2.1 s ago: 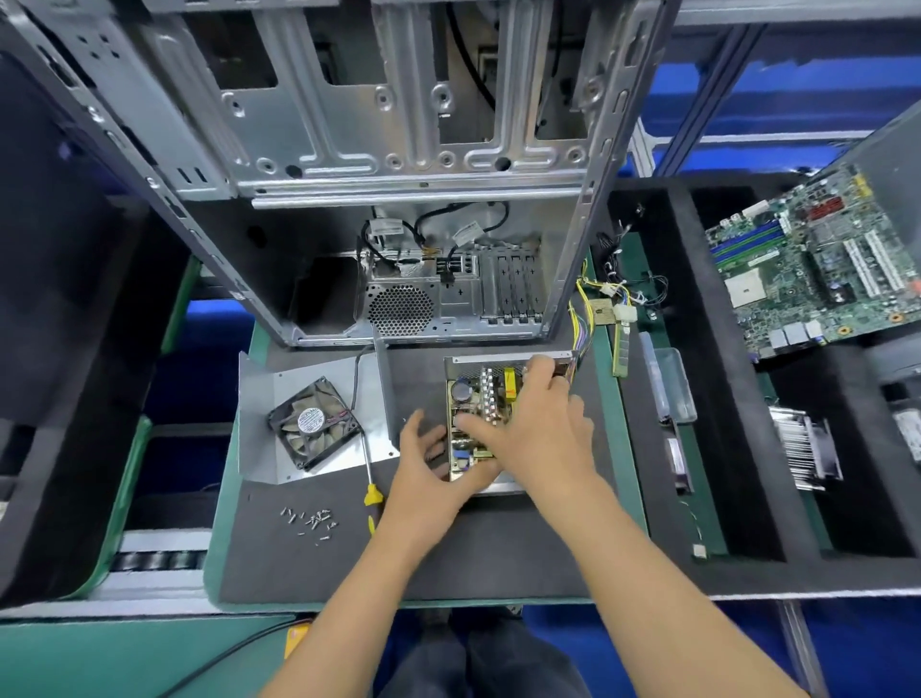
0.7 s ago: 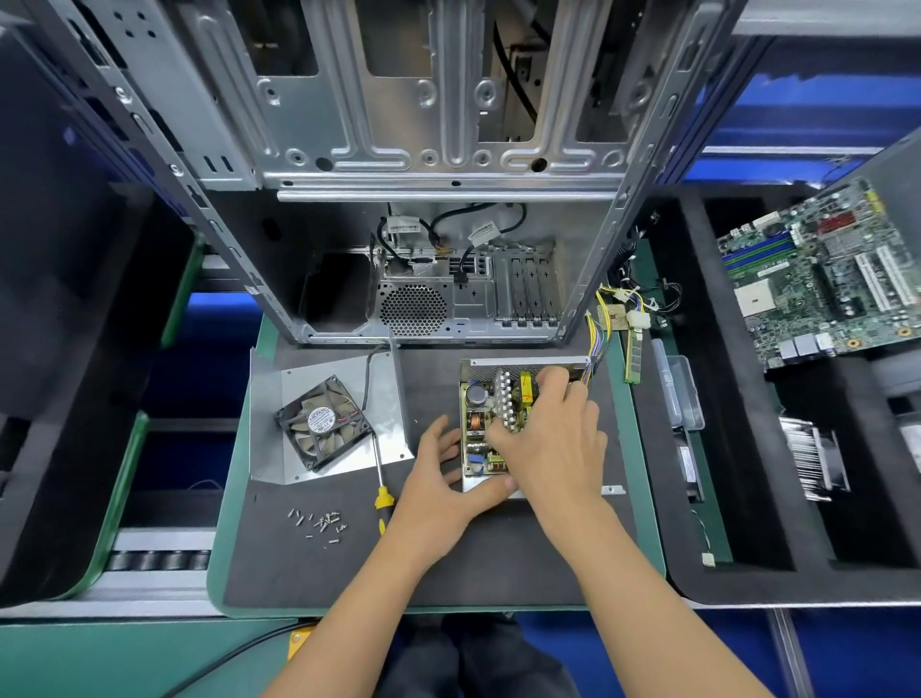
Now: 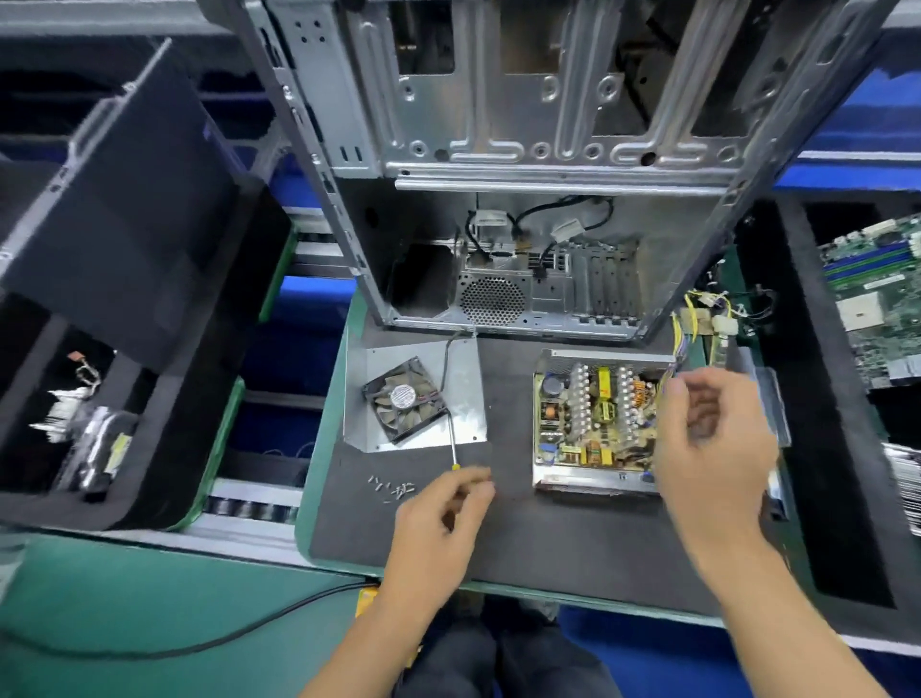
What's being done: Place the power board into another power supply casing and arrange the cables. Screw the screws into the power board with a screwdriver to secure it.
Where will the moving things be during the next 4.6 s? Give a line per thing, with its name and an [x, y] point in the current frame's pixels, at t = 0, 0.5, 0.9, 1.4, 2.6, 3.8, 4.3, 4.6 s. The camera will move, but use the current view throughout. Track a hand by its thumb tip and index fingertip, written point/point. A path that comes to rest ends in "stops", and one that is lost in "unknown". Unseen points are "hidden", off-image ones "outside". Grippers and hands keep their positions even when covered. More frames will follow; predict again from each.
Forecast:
handful of small screws: [391, 489] [391, 489] [391, 489] [391, 489] [350, 492] [347, 492] [334, 499] [363, 490]
left hand: [496, 485]/[498, 463] [322, 488]/[339, 486] [337, 488]/[358, 493] [353, 480]/[357, 478] [321, 453]/[359, 467] [317, 452]/[361, 467] [323, 476]/[341, 474] [357, 480]/[367, 472]
right hand: [686, 379]/[687, 377] [410, 491]/[418, 479] [422, 475]/[425, 477] [417, 484]/[420, 475] [400, 480]/[401, 474] [362, 481]/[349, 476] [372, 461]/[375, 462] [400, 461]/[397, 458]

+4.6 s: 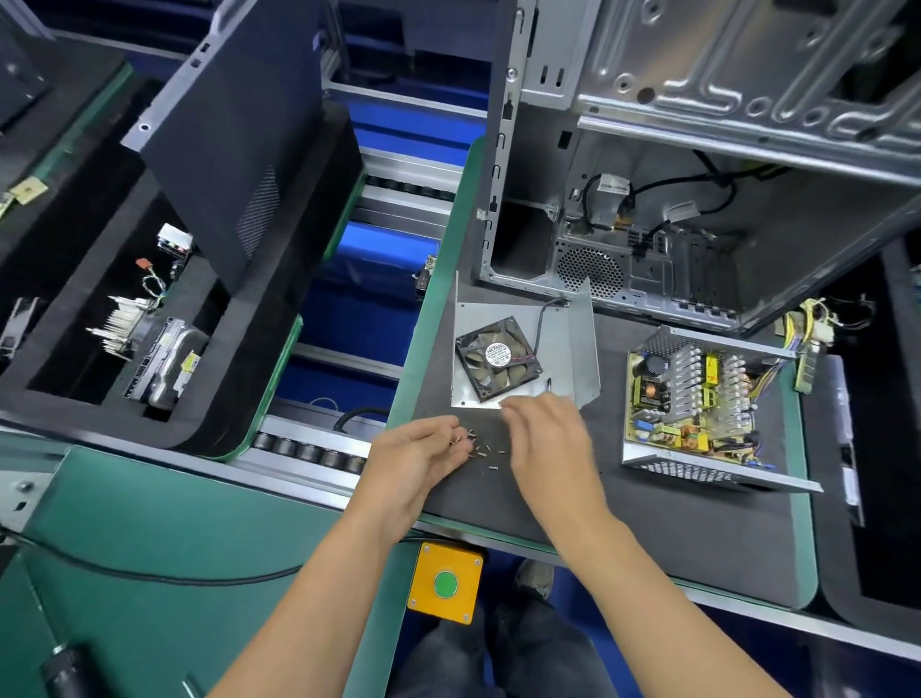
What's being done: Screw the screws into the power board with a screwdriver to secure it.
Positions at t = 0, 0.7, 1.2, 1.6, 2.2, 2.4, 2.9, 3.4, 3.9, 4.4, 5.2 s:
yellow and black screwdriver: [550, 387] [725, 464] [780, 421] [819, 394] [848, 374] [877, 370] outside outside outside outside outside
handful of small screws: [450, 443] [545, 430] hidden hidden hidden hidden hidden hidden hidden hidden hidden
left hand: [447, 431]/[457, 425] [520, 392]/[557, 410] [625, 351]/[675, 401] [660, 346]/[720, 396] [669, 331]/[725, 381] [678, 339]/[751, 387] [726, 377]/[741, 386] [707, 366]/[710, 367] [714, 370]/[726, 366] [704, 384]/[712, 375] [756, 403]/[764, 399]
right hand: [502, 417]/[496, 414] [644, 472]/[622, 452] [656, 428]/[646, 390] [699, 414]/[681, 385] [715, 397]/[701, 383] [714, 392]/[717, 395] [732, 380]/[753, 367] [831, 376]/[825, 375] [807, 427]/[784, 401] [803, 420]/[778, 406] [870, 377]/[834, 385]

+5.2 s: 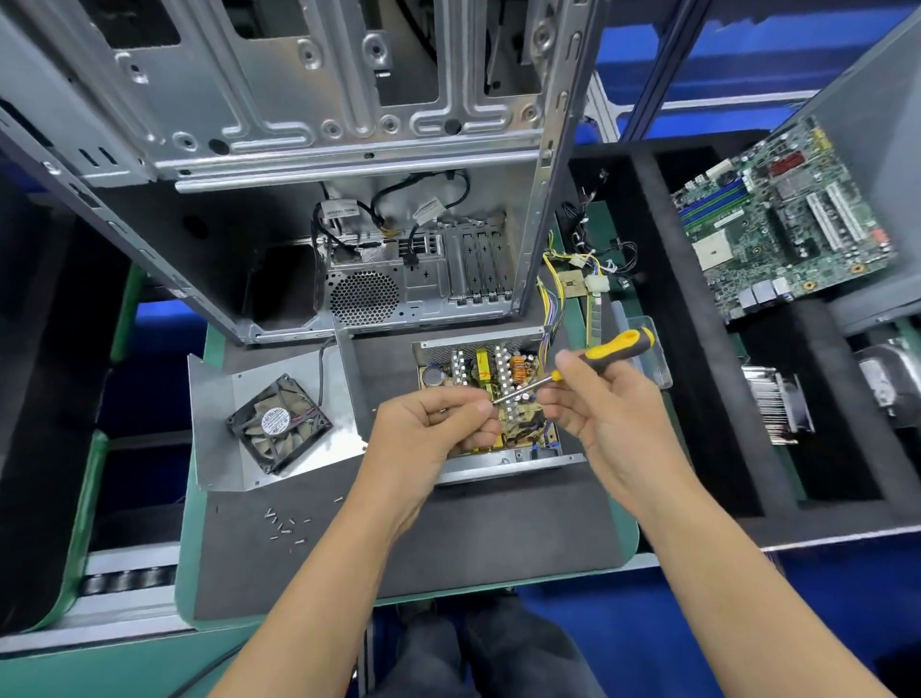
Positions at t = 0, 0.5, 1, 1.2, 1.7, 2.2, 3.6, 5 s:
yellow and black screwdriver: [576, 367] [578, 371] [629, 367] [631, 370] [613, 370] [577, 387] [560, 400] [557, 427]
left hand: [486, 406]/[491, 399] [450, 372]/[481, 408] [538, 468]/[496, 480] [550, 490]/[506, 470] [554, 508]/[497, 476] [550, 519]/[490, 476] [551, 522]/[473, 487] [547, 514]/[492, 482]
right hand: [563, 352]/[558, 360] [570, 354]/[561, 363] [625, 350]/[620, 356] [624, 355]/[619, 360] [584, 377]/[595, 370] [546, 405]/[558, 394] [532, 420]/[542, 412] [533, 449]/[532, 431]

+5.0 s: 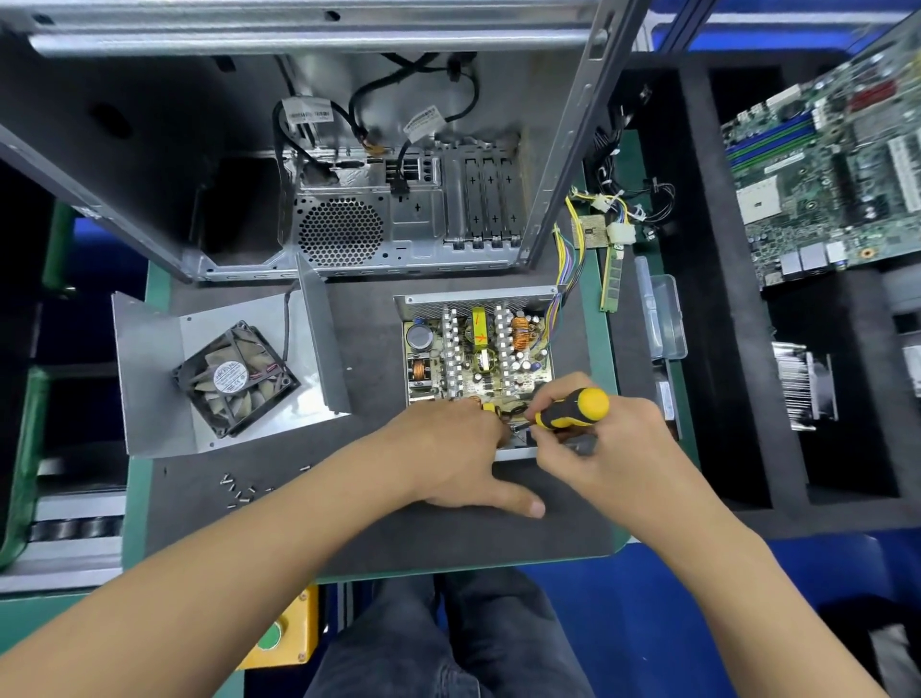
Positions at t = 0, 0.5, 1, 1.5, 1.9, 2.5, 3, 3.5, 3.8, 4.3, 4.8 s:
yellow and black screwdriver: [564, 412] [562, 413] [547, 429] [549, 409] [536, 421] [531, 428] [536, 433] [525, 423] [524, 432] [528, 412] [532, 428]
left hand: [541, 505]/[481, 460] [546, 504]/[492, 454] [541, 494]/[478, 464] [544, 495]/[481, 459] [547, 492]/[483, 456] [546, 487]/[473, 458] [394, 433]/[435, 430] [367, 438]/[370, 444] [370, 439]/[384, 433] [381, 434]/[389, 428] [390, 435]/[395, 429]
right hand: [533, 433]/[534, 414] [521, 428]/[540, 414] [515, 432]/[531, 414] [532, 422]/[533, 371] [541, 410]/[539, 390] [559, 438]/[534, 401] [568, 414]/[549, 398] [549, 414]/[532, 395] [524, 414]/[522, 400] [537, 422]/[538, 403] [549, 414]/[544, 397]

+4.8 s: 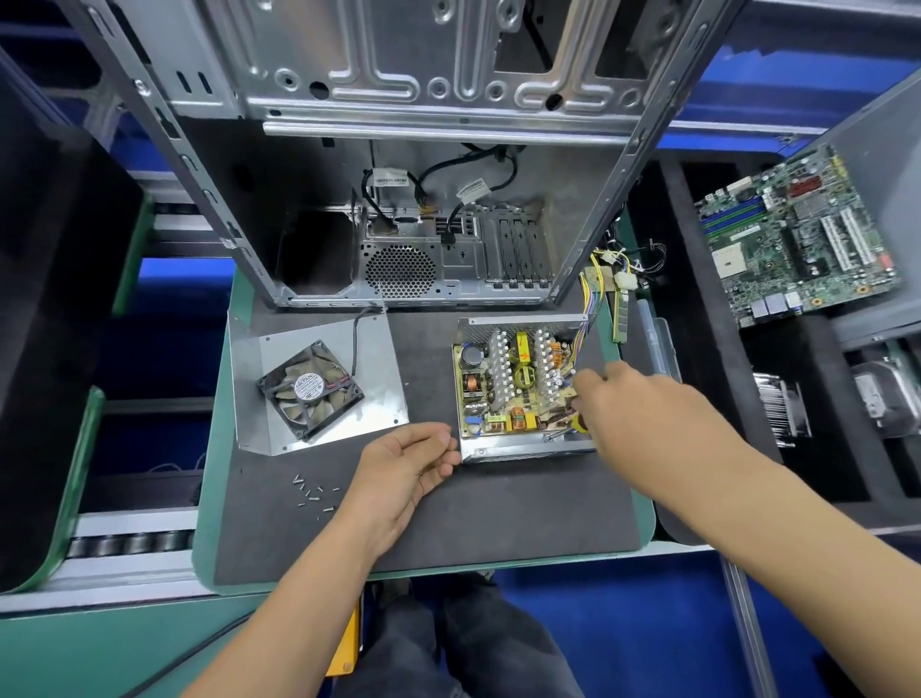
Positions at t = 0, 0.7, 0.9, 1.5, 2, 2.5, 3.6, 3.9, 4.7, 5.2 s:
yellow and black screwdriver: [577, 422] [578, 426] [589, 417] [629, 387] [563, 414] [558, 415] [555, 417] [541, 426] [531, 425] [532, 425]
left hand: [446, 439]/[449, 434] [463, 450]/[467, 446] [486, 466]/[488, 462] [452, 451]/[461, 441] [459, 448]/[467, 435] [462, 451]/[468, 438] [465, 465]/[465, 454] [480, 472]/[472, 444] [482, 484]/[478, 453] [477, 467]/[474, 447]
right hand: [591, 409]/[586, 397] [578, 405]/[599, 400] [608, 415]/[588, 397] [653, 350]/[647, 383] [592, 375]/[582, 410] [572, 382]/[576, 417] [527, 420]/[554, 415] [512, 443]/[529, 426] [504, 441]/[518, 423] [503, 440]/[518, 424]

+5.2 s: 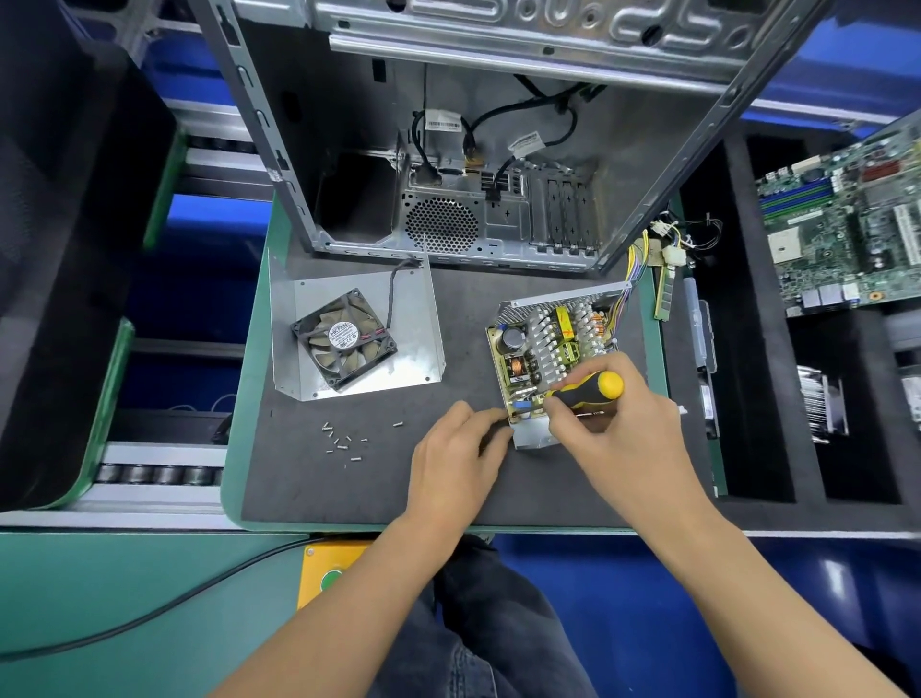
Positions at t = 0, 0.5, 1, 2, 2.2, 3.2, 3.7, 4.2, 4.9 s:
yellow and black screwdriver: [578, 393] [595, 388] [593, 387] [590, 385] [583, 389] [549, 428] [549, 401] hidden hidden
left hand: [508, 432]/[506, 411] [513, 413]/[510, 404] [510, 419]/[509, 409] [516, 425]/[509, 411] [510, 430]/[504, 415] [504, 427]/[504, 419] [503, 412]/[507, 415] [508, 423]/[504, 415] [428, 395]/[439, 411]
right hand: [545, 406]/[566, 390] [576, 387]/[597, 377] [570, 383]/[599, 382] [552, 387]/[592, 386] [544, 395]/[580, 387] [520, 431]/[537, 419] [513, 412]/[540, 363] [543, 385]/[532, 366] [531, 396]/[539, 365]

